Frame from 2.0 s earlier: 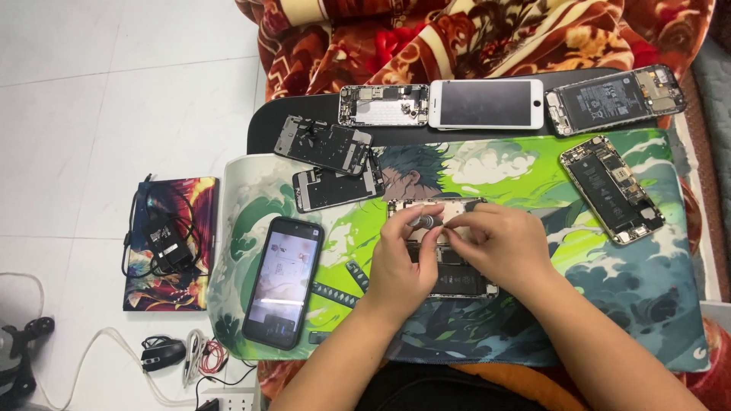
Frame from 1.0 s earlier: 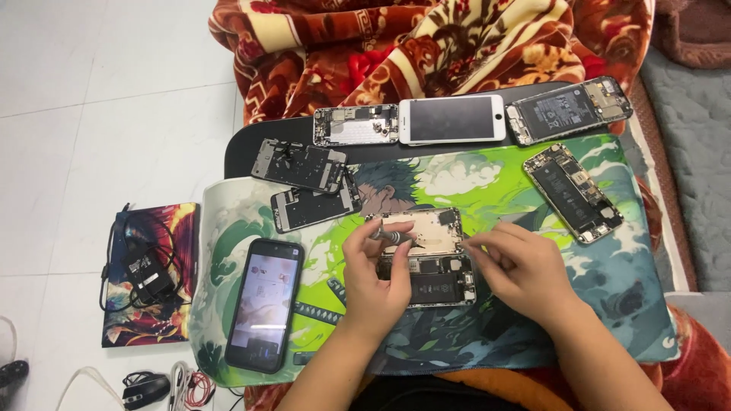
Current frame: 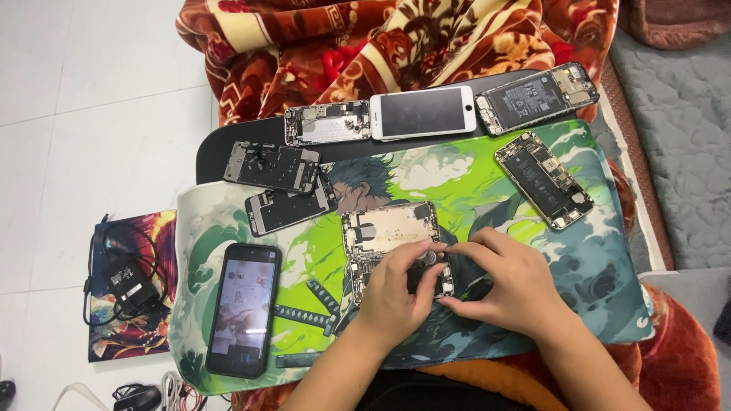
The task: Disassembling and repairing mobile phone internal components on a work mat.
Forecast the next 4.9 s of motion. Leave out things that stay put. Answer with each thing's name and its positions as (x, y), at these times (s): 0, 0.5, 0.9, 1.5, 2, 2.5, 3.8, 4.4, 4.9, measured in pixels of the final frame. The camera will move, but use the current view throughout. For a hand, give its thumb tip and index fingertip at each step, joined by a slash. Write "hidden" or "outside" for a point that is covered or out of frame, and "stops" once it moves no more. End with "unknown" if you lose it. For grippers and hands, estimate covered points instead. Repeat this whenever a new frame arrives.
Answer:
small gray precision screwdriver: (428, 258) (437, 261) (447, 263) hidden hidden hidden hidden hidden hidden
left hand: (439, 270)/(425, 243) (447, 265)/(443, 243) (455, 267)/(468, 252) (453, 266)/(467, 244) (453, 266)/(460, 247) (449, 273)/(464, 257) (446, 274)/(466, 261) (446, 272)/(452, 256) (452, 273)/(457, 256)

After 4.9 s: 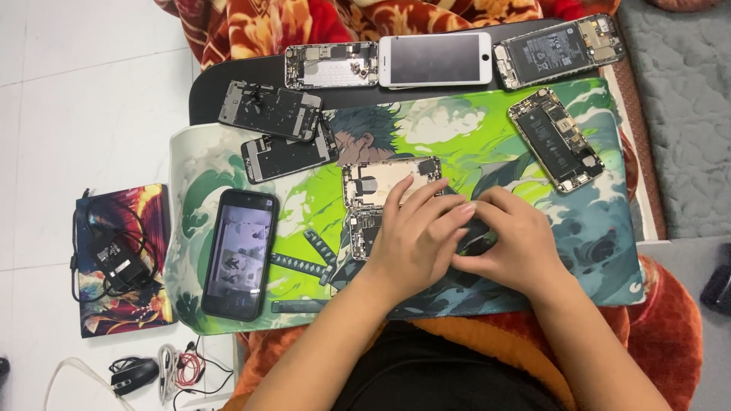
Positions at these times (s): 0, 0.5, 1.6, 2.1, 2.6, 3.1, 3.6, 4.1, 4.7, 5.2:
small gray precision screwdriver: hidden (342, 251) hidden hidden (20, 361) (439, 206) (444, 203) (449, 206) (454, 210) (460, 214)
left hand: (465, 224)/(474, 202) (363, 247)/(302, 247) (249, 330)/(257, 325) (225, 310)/(238, 310) (27, 344)/(7, 342) (453, 211)/(444, 176) (459, 208)/(442, 179) (464, 210)/(458, 181) (459, 214)/(490, 191) (473, 228)/(487, 199)
right hand: (446, 253)/(467, 214) (456, 268)/(472, 206) (623, 202)/(621, 183) unknown

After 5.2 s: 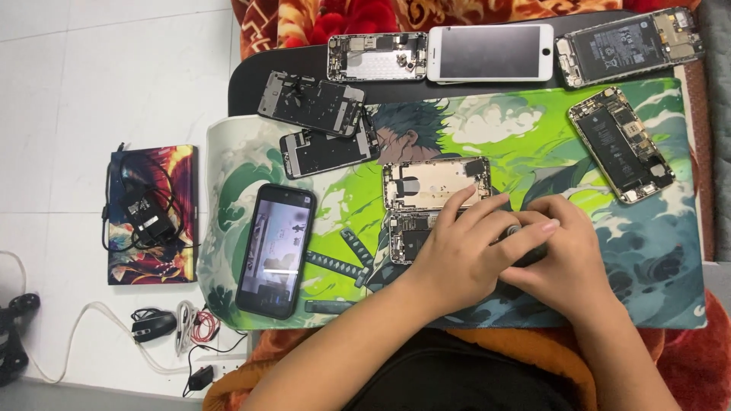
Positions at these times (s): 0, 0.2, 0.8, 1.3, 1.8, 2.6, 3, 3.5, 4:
small gray precision screwdriver: (509, 233) (509, 235) (390, 184) (411, 187) (433, 173) (414, 169) (411, 170) (415, 172) (416, 173)
left hand: (521, 249)/(547, 224) (521, 246)/(547, 228) (410, 195)/(365, 165) (425, 197)/(402, 160) (442, 184)/(431, 144) (431, 179)/(392, 139) (431, 175)/(386, 138) (436, 178)/(392, 140) (435, 179)/(393, 142)
right hand: (500, 265)/(508, 221) (497, 268)/(507, 223) (474, 261)/(495, 214) (472, 263)/(492, 216) (473, 266)/(495, 215) (461, 195)/(456, 180) (457, 195)/(454, 193) stops

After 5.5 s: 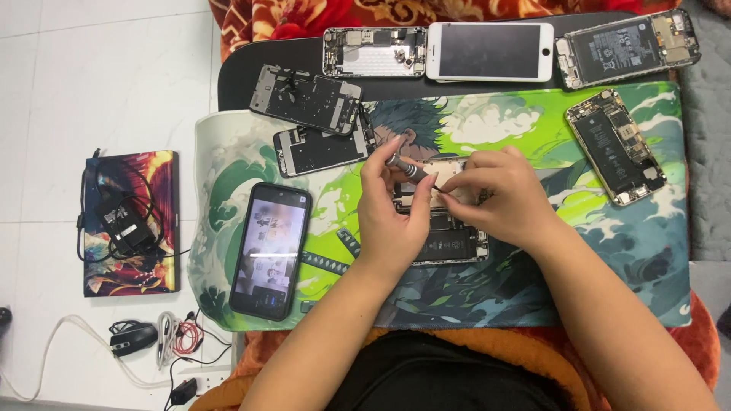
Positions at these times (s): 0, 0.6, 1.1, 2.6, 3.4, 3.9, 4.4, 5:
small gray precision screwdriver: (411, 171) (412, 174) (473, 215) hidden (489, 245) (484, 245) (487, 245) (501, 239)
left hand: (431, 178)/(393, 140) (434, 182)/(396, 142) (488, 227)/(478, 186) (506, 243)/(535, 235) (511, 251)/(522, 237) (512, 244)/(523, 237) (506, 249)/(526, 237) (506, 245)/(539, 239)
right hand: (446, 193)/(446, 190) (466, 183)/(468, 163) (500, 161)/(503, 168) (492, 215)/(502, 203) (501, 214)/(505, 202) (497, 215)/(498, 208) (504, 217)/(500, 205) (486, 217)/(498, 211)

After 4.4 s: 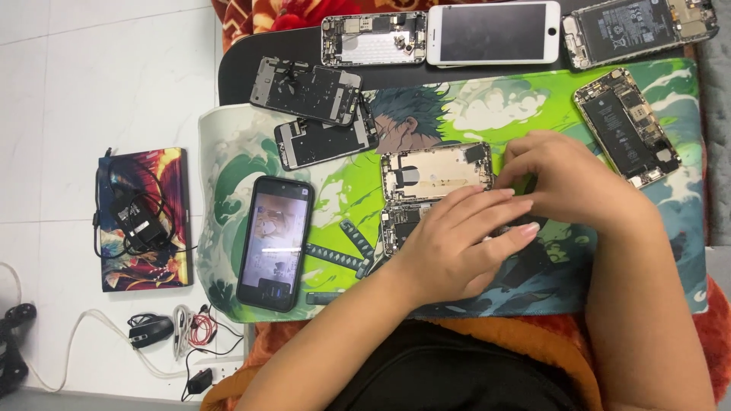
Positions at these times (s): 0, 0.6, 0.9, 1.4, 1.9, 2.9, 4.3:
small gray precision screwdriver: (491, 236) (506, 230) (506, 241) hidden hidden hidden (404, 163)
left hand: (512, 241)/(532, 228) (512, 236)/(546, 230) (516, 237)/(550, 237) (507, 237)/(533, 227) (493, 233)/(533, 230) (485, 234)/(498, 216) (416, 173)/(393, 143)
right hand: (511, 207)/(507, 194) (492, 207)/(504, 202) (492, 207)/(504, 202) (492, 207)/(505, 202) (488, 209)/(503, 206) (465, 216)/(493, 210) (461, 228)/(460, 176)

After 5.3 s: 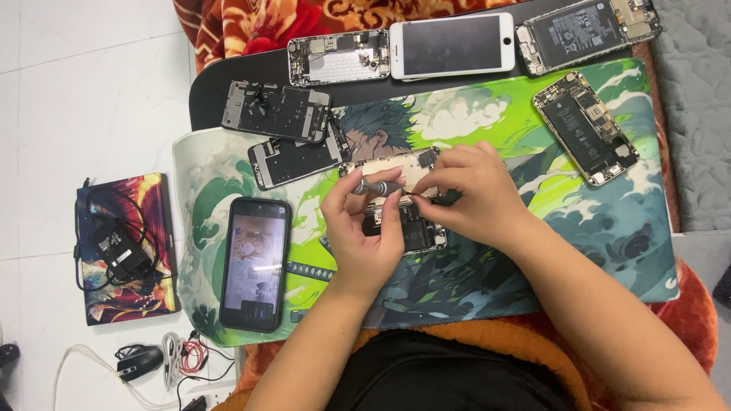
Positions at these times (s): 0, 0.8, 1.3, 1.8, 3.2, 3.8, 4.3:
small gray precision screwdriver: (379, 188) (380, 188) (375, 190) (377, 193) (413, 218) (420, 221) (422, 222)
left hand: (399, 193)/(359, 171) (398, 194)/(361, 170) (394, 195)/(354, 176) (397, 196)/(357, 176) (427, 226)/(413, 198) (432, 226)/(426, 201) (435, 228)/(428, 202)
right hand: (418, 195)/(417, 194) (417, 193)/(417, 193) (419, 194)/(418, 193) (419, 196)/(417, 195) (470, 150)/(466, 157) (460, 161)/(456, 155) (460, 162)/(456, 153)

